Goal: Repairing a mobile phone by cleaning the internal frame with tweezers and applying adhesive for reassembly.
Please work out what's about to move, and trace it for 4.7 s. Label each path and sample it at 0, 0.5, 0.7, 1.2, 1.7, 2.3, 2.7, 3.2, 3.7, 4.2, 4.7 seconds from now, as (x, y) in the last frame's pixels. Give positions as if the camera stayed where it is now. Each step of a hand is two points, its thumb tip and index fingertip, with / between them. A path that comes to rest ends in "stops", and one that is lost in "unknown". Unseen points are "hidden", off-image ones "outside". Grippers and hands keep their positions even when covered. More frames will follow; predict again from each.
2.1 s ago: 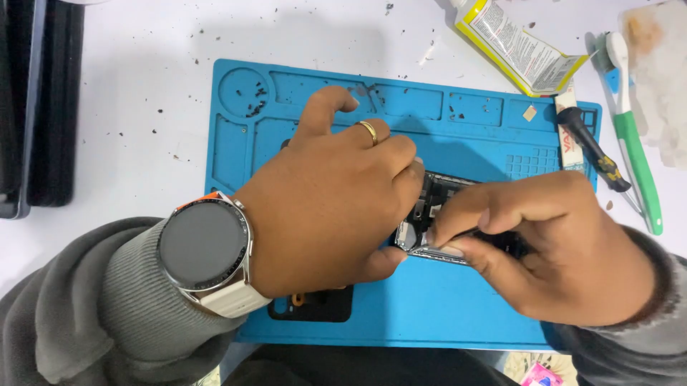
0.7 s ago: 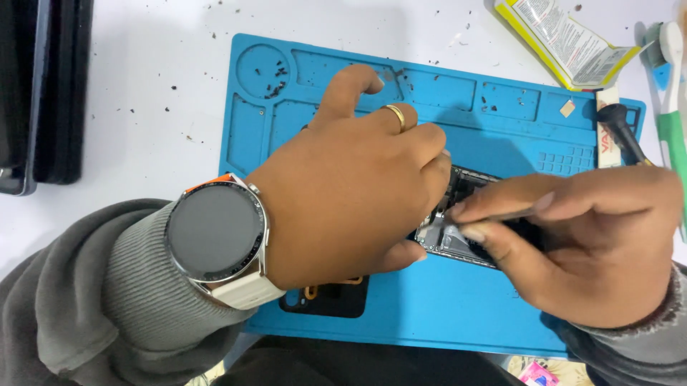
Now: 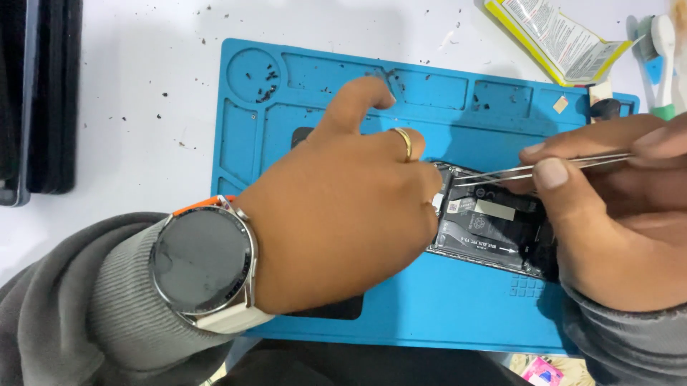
curved metal tweezers: (564, 165) (587, 134) (580, 125) (503, 190) (498, 184) (496, 197) (493, 203) (501, 194) (497, 202) (496, 204) (496, 219)
opened phone with exposed internals: (507, 222) (500, 221) (500, 221) (490, 221) stops
left hand: (375, 210)/(372, 250) (401, 222)/(366, 243) (349, 220)/(346, 269) (401, 253)/(400, 162) (403, 252)/(398, 175) (402, 250)/(395, 179) (401, 252)/(406, 171) (402, 253)/(410, 167) (402, 254)/(409, 171) (400, 253)/(408, 173) (403, 252)/(413, 166)
right hand: (545, 147)/(576, 154) (585, 113)/(578, 110) (577, 142)/(606, 150) (514, 203)/(497, 174) (504, 205)/(475, 183) (501, 213)/(471, 185) (503, 236)/(464, 201) (502, 220)/(473, 193) (506, 241)/(470, 202) (499, 221)/(464, 207) (490, 240)/(461, 222)

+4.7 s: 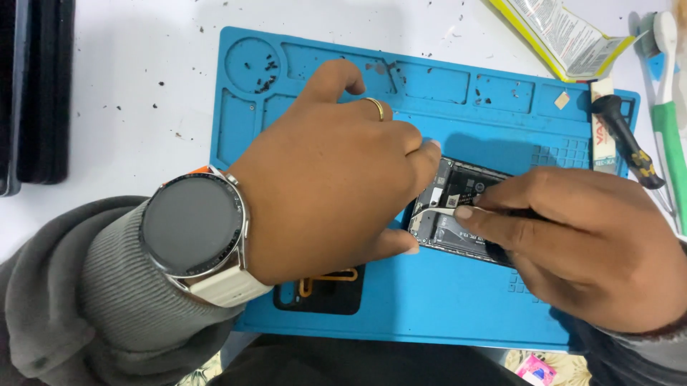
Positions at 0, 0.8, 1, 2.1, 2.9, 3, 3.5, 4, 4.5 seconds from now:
curved metal tweezers: (500, 213) (506, 203) (596, 154) (598, 143) (533, 235) (531, 238) (533, 226) (534, 236) (528, 236)
left hand: (405, 247)/(417, 160) (405, 250)/(408, 170) (404, 248)/(411, 179) (387, 198)/(384, 228) (404, 249)/(395, 172) (403, 249)/(395, 174) (403, 247)/(399, 166) (405, 248)/(398, 171) (408, 249)/(402, 168)
right hand: (494, 235)/(465, 216) (514, 223)/(480, 207) (586, 163)/(588, 143) (683, 126)/(659, 76) (492, 245)/(488, 223) (485, 244)/(488, 258) (491, 236)/(500, 223) (502, 252)/(496, 238) (494, 244)/(494, 238)

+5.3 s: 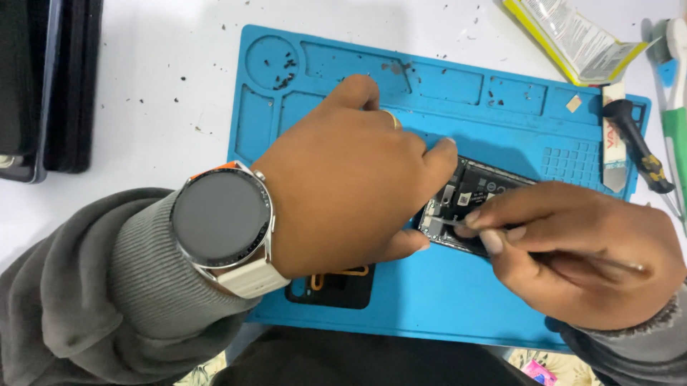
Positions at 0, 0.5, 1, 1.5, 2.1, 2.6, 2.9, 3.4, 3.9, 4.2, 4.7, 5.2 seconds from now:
curved metal tweezers: (540, 243) (541, 238) (541, 230) (543, 224) (538, 233) (535, 231) (569, 221) (652, 182) (614, 197) (546, 232) (526, 262) (535, 238)
left hand: (418, 245)/(418, 160) (416, 246)/(407, 170) (416, 248)/(421, 159) (417, 249)/(415, 166) (415, 246)/(414, 164) (415, 248)/(420, 163) (419, 248)/(422, 180) (443, 167)/(453, 200) (430, 116)/(492, 66) (419, 202)/(451, 155) (418, 245)/(428, 169) (423, 245)/(414, 171)
right hand: (508, 257)/(511, 241) (499, 245)/(508, 236) (501, 234)/(506, 228) (501, 230)/(517, 222) (505, 244)/(494, 240) (505, 244)/(495, 226) (518, 222)/(532, 219) (639, 173)/(676, 153) (562, 211)/(577, 194) (488, 228)/(509, 223) (483, 257)/(481, 254) (487, 230)/(493, 232)

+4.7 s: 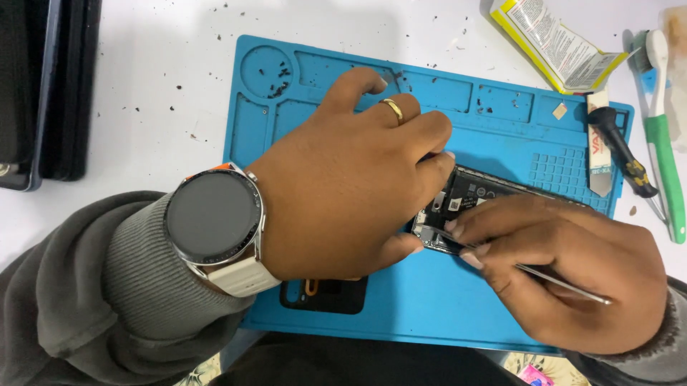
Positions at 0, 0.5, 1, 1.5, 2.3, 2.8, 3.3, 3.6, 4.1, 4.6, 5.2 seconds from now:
curved metal tweezers: (517, 266) (526, 243) (520, 224) (527, 215) (551, 209) (551, 260) (552, 281) (532, 286) (519, 279) (568, 286) (594, 199)
left hand: (414, 249)/(422, 174) (418, 249)/(408, 177) (412, 250)/(405, 178) (414, 251)/(403, 176) (410, 251)/(404, 176) (408, 259)/(411, 171) (405, 254)/(420, 168) (404, 249)/(423, 167) (406, 250)/(424, 168) (417, 256)/(453, 163) (417, 221)/(469, 154)
right hand: (476, 261)/(474, 258) (480, 235)/(485, 237) (475, 202)/(472, 216) (482, 190)/(498, 206) (500, 180)/(526, 196) (511, 272)/(507, 246) (538, 308)/(498, 283) (518, 305)/(484, 291) (504, 282)/(476, 284) (567, 315)/(538, 293) (596, 226)/(564, 185)

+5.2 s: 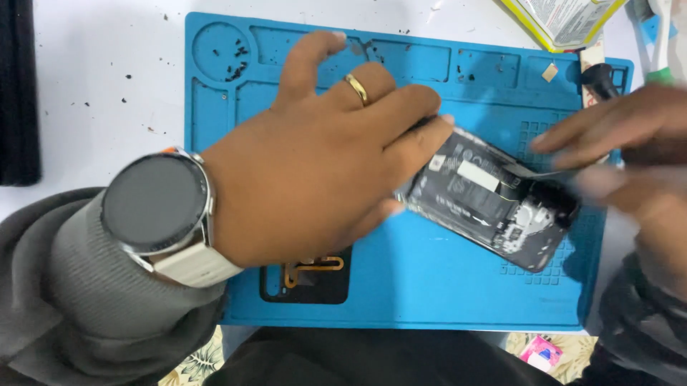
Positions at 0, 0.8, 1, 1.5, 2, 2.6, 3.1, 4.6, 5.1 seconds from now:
curved metal tweezers: (590, 166) (510, 207) (547, 191) (519, 249) (663, 173) (602, 171) (611, 168) stops
opened phone with exposed internals: (485, 194) (461, 233) (466, 226) (456, 236) (439, 225) (429, 229) stops
left hand: (398, 203)/(447, 126) (383, 223)/(383, 237) (401, 255)/(402, 234) (401, 288)/(408, 212) (381, 293)/(397, 205) (366, 201)/(339, 211) stops
right hand: (593, 196)/(557, 154) (481, 232)/(458, 157) (493, 222)/(495, 140) (483, 285)/(457, 199) (653, 151)/(625, 128) (634, 143)/(568, 159) (565, 177)/(555, 167) (557, 182)/(536, 170) (555, 191)/(529, 165)

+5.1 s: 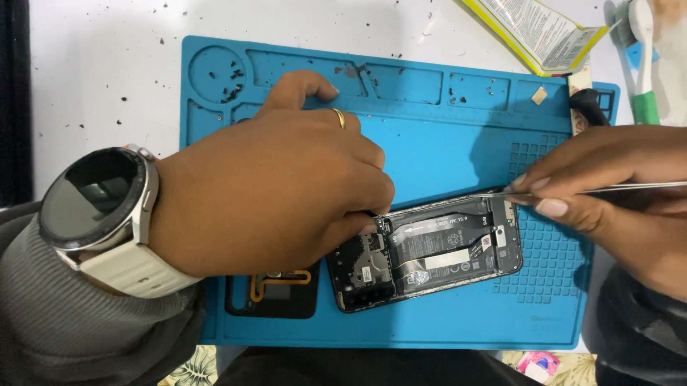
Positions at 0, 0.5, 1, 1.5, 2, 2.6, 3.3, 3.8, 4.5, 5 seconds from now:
curved metal tweezers: (601, 190) (604, 196) (605, 193) (596, 196) (498, 304) (513, 289) (532, 280) (511, 283) (547, 266) (573, 250)
opened phone with exposed internals: (423, 251) (423, 250) (422, 251) (423, 254) (441, 255) stops
left hand: (365, 221)/(341, 232) (364, 221)/(340, 235) (361, 218)/(338, 235) (365, 220)/(325, 243) (369, 241)/(339, 263) (373, 234)/(332, 259) (375, 246)/(340, 253) (379, 245)/(336, 256) (381, 246)/(344, 256) (383, 239)/(340, 257)
right hand: (549, 209)/(523, 181) (535, 189)/(518, 186) (610, 242)/(546, 186) (556, 195)/(549, 178) (437, 279)/(456, 289) (459, 247)/(472, 271) (477, 240)/(493, 252) (462, 262)/(476, 259) (493, 227)/(512, 240) (514, 209)/(528, 214)

